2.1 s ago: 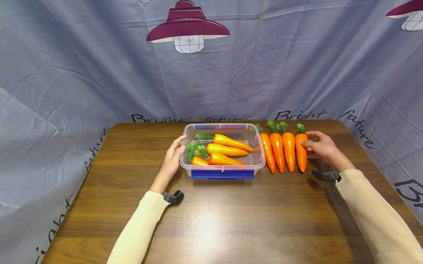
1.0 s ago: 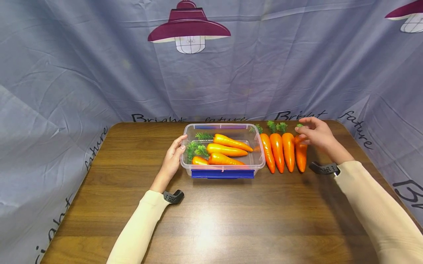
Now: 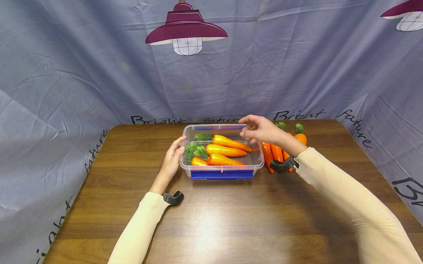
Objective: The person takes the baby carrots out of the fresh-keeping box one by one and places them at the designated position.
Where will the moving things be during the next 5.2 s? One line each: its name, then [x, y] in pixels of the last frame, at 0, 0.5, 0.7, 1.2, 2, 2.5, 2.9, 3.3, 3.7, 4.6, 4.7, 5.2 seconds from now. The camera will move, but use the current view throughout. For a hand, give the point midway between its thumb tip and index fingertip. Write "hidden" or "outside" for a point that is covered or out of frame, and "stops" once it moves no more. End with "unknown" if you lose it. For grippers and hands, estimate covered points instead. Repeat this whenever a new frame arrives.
orange toy carrot: [223, 161] [223, 161] [223, 161] [222, 161] [223, 161] [230, 152] [245, 132] [269, 126] [298, 130] [316, 145] [316, 148] [312, 151]
right hand: [245, 129] [229, 144] [225, 149] [222, 160] [220, 162] [224, 147] [242, 120] [268, 111] [300, 115] [323, 132] [323, 136] [321, 141]

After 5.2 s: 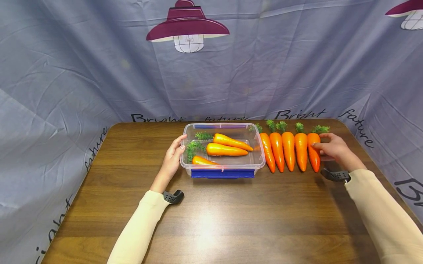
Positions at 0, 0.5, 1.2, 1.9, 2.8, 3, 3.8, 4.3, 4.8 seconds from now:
right hand: [323, 140] [323, 140] [328, 132] [297, 119] [223, 138] [215, 146] [204, 162] stops

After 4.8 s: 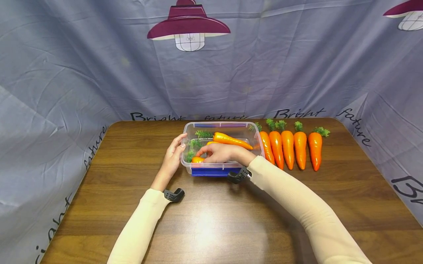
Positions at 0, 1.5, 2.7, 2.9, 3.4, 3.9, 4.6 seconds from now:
orange toy carrot: [200, 161] [234, 141] [301, 130] [314, 133] [332, 138] [333, 144] [327, 148]
right hand: [204, 162] [227, 134] [300, 114] [314, 116] [336, 124] [341, 132] [332, 136]

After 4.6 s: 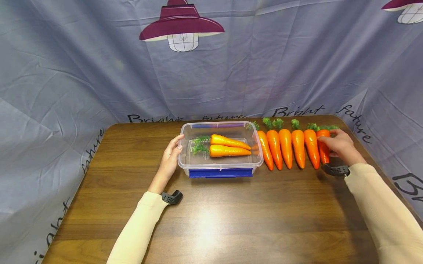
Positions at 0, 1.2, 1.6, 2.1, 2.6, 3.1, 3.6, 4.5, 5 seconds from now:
yellow-orange toy carrot: [229, 151] [229, 151] [229, 151] [229, 151] [229, 151] [229, 151] [221, 155] [219, 157] [218, 157]
right hand: [332, 134] [339, 127] [312, 111] [265, 112] [233, 128] [220, 142] [219, 150] [218, 156] [216, 157]

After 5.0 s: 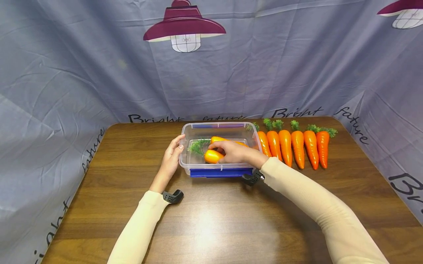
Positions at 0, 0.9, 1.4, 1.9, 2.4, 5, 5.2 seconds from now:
yellow-orange toy carrot: [219, 157] [224, 143] [244, 131] [276, 126] [312, 128] hidden [336, 149]
right hand: [217, 157] [222, 133] [245, 116] [278, 109] [315, 111] unknown

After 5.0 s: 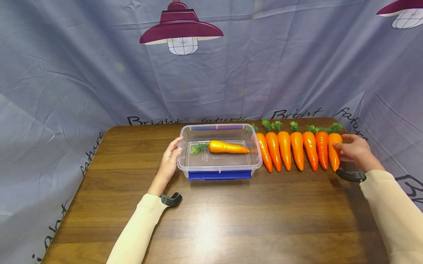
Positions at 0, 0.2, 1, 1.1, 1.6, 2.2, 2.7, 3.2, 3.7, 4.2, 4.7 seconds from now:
yellow-orange toy carrot: [228, 147] [228, 147] [228, 147] [228, 147] [228, 147] [228, 147] [219, 148] [218, 148] [218, 150] [218, 151] [221, 144]

